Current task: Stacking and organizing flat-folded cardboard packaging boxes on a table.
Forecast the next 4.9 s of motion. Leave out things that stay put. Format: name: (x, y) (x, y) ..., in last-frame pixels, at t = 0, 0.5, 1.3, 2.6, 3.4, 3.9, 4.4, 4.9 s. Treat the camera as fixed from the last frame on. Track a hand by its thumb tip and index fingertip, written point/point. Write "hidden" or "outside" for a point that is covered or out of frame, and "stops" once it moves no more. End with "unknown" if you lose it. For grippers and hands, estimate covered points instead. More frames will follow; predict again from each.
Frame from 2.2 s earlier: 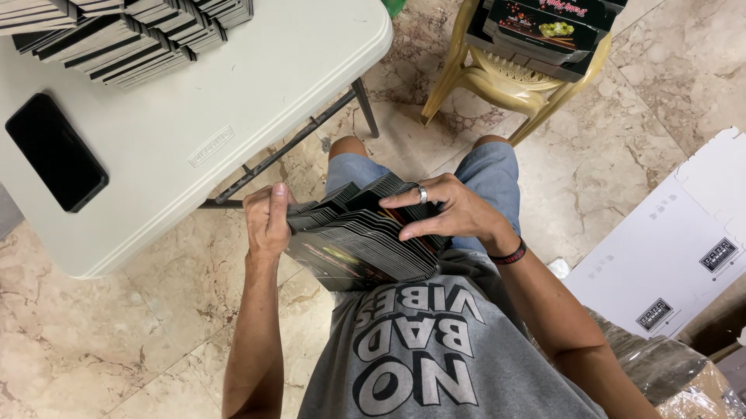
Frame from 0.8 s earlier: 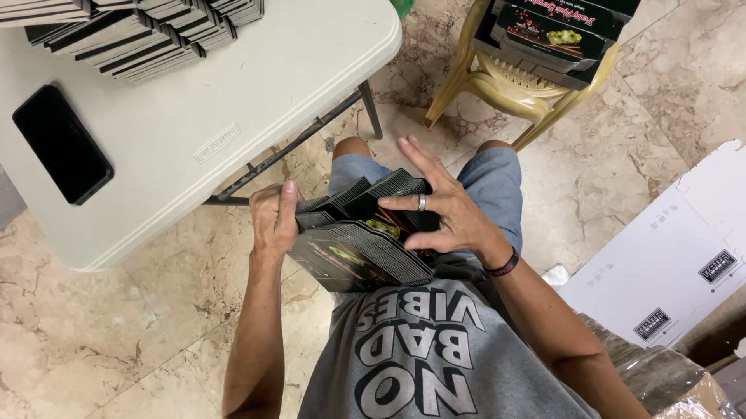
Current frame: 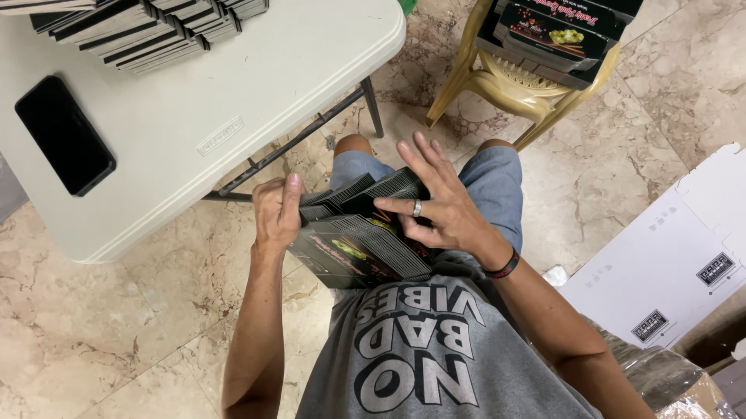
right hand: (395, 213)/(374, 203) (389, 245)/(375, 200) (383, 250)/(368, 205) (387, 228)/(363, 209) (379, 219)/(359, 215) (376, 248)/(360, 210) (377, 243)/(363, 211) (378, 224)/(371, 201)

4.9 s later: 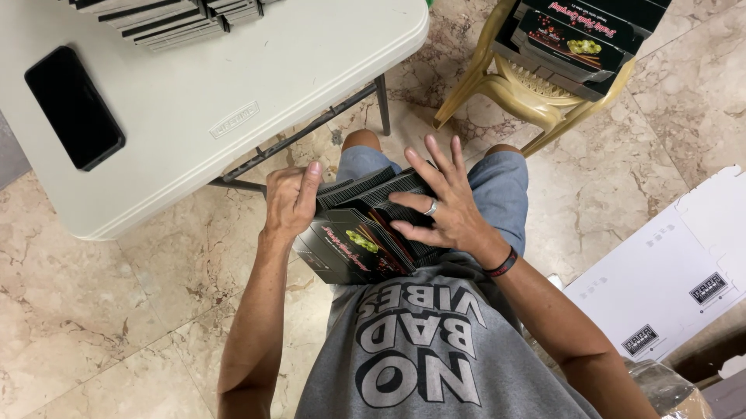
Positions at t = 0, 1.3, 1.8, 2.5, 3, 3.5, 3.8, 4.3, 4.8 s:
bundle of flat black printed boxes: (367, 228) (335, 95) outside (371, 58) (387, 113) (365, 120) (409, 124) (349, 134) (379, 120)
single flat black printed box: hidden outside outside outside outside outside outside (357, 119) hidden
left hand: (312, 166)/(314, 198) (249, 141)/(210, 125) (233, 60)/(201, 43) outside outside outside (327, 43)/(320, 41) (501, 93)/(434, 117) (290, 86)/(250, 22)
right hand: (391, 221)/(386, 198) (402, 166)/(449, 65) outside (411, 102)/(421, 81) (429, 144)/(435, 128) (402, 151)/(401, 143) (398, 151)/(397, 138) (466, 141)/(416, 130) (429, 142)/(428, 123)

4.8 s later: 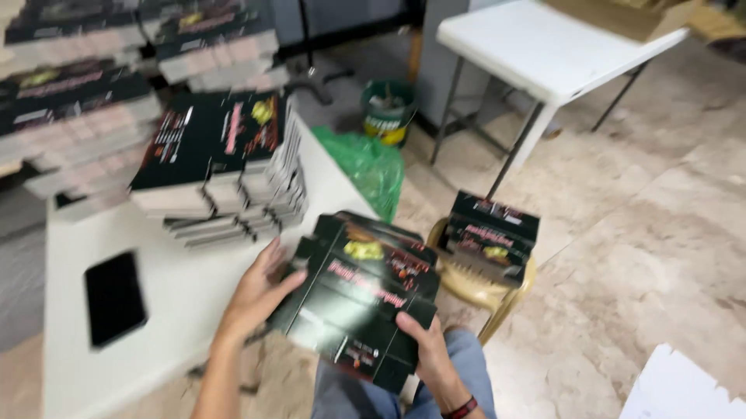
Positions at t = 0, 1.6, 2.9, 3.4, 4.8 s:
bundle of flat black printed boxes: (361, 297) (405, 248) (502, 229) (494, 244) (485, 231)
left hand: (302, 273)/(280, 237) (364, 325)/(358, 293) (508, 193)/(496, 179) (524, 200)/(503, 210) (306, 297)/(312, 286)
right hand: (398, 312)/(397, 299) (481, 279)/(492, 259) (507, 277)/(498, 284) (481, 247)/(475, 257) (403, 263)/(397, 280)

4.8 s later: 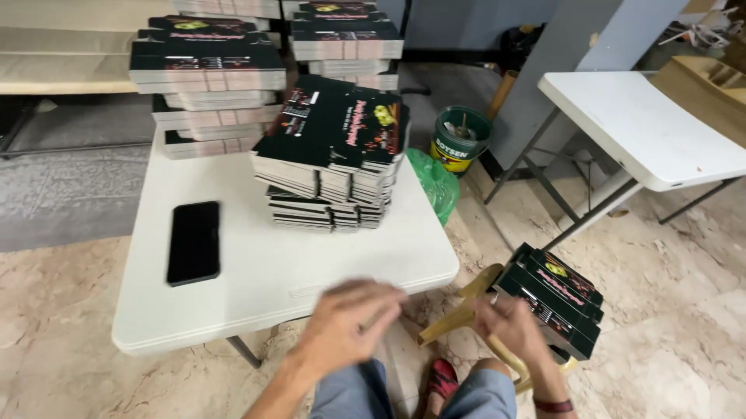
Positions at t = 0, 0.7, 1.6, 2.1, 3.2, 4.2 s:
bundle of flat black printed boxes: (335, 128) (345, 125) (382, 156) (380, 227) (369, 227) (376, 251)
left hand: (399, 310)/(408, 301) (313, 126)/(289, 105) (331, 179)/(320, 162) (284, 249)/(213, 217) (331, 254)/(311, 245) (317, 260)/(298, 229)
right hand: (475, 303)/(462, 317) (384, 148)/(405, 158) (429, 175)/(433, 161) (393, 221)/(390, 186) (399, 215)/(423, 205) (353, 249)/(375, 227)

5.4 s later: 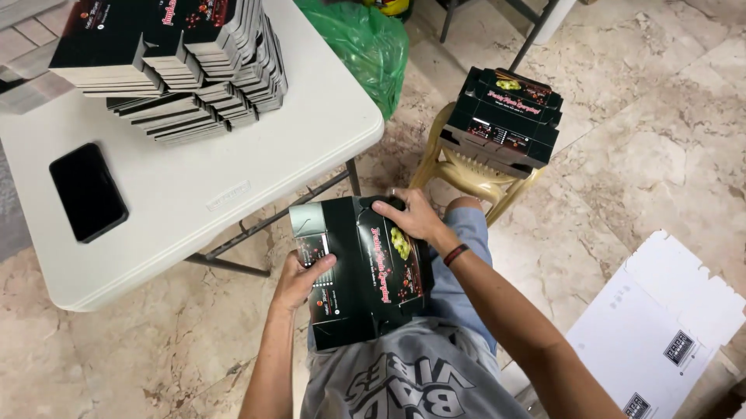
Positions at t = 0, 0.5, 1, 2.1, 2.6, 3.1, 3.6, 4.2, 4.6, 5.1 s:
bundle of flat black printed boxes: (361, 268) (360, 286) (358, 285) (349, 292) (345, 295) (348, 288) stops
left hand: (335, 255)/(322, 255) (319, 286)/(319, 269) (324, 217)/(320, 251) (279, 232)/(289, 265) (270, 237)/(283, 271) (274, 239)/(282, 272) (273, 240)/(281, 273) (272, 237)/(282, 270) stops
right hand: (374, 203)/(382, 206) (368, 241)/(392, 235) (342, 256)/(374, 238) (391, 297)/(381, 282) (391, 295)/(383, 286) (389, 263)/(369, 263) (385, 280)/(370, 256) (378, 283)/(363, 256) (380, 263)/(362, 245) (381, 286)/(368, 261)

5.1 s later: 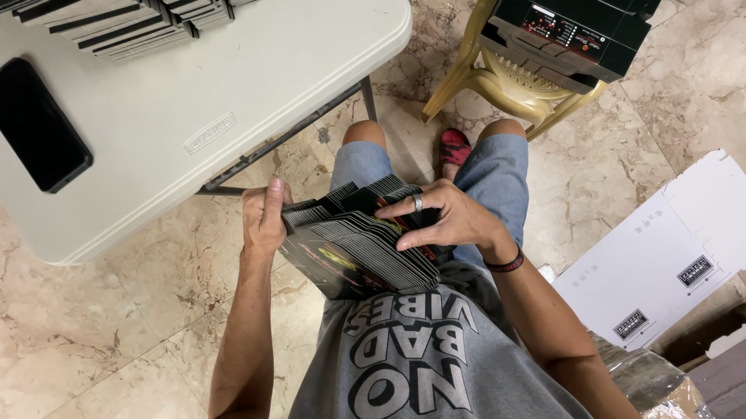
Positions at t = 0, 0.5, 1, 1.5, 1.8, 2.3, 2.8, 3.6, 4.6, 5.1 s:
bundle of flat black printed boxes: (360, 242) (358, 243) (357, 243) (355, 243) (354, 241) (355, 244) (355, 241) (353, 244) (348, 247) (348, 226)
left hand: (275, 180)/(289, 214) (276, 180)/(290, 212) (277, 181)/(292, 211) (278, 181)/(293, 213) (279, 179)/(294, 212) (282, 181)/(298, 213) (282, 181)/(297, 212) (278, 178)/(298, 208) (287, 176)/(288, 209) (310, 207)/(306, 172)
right hand: (403, 246)/(387, 217) (396, 214)/(373, 210) (392, 245)/(377, 211) (390, 223)/(370, 209) (383, 250)/(370, 210) (384, 220)/(362, 210) (381, 255)/(367, 211) (382, 231)/(358, 211) (385, 236)/(361, 227) (351, 300)/(346, 290)

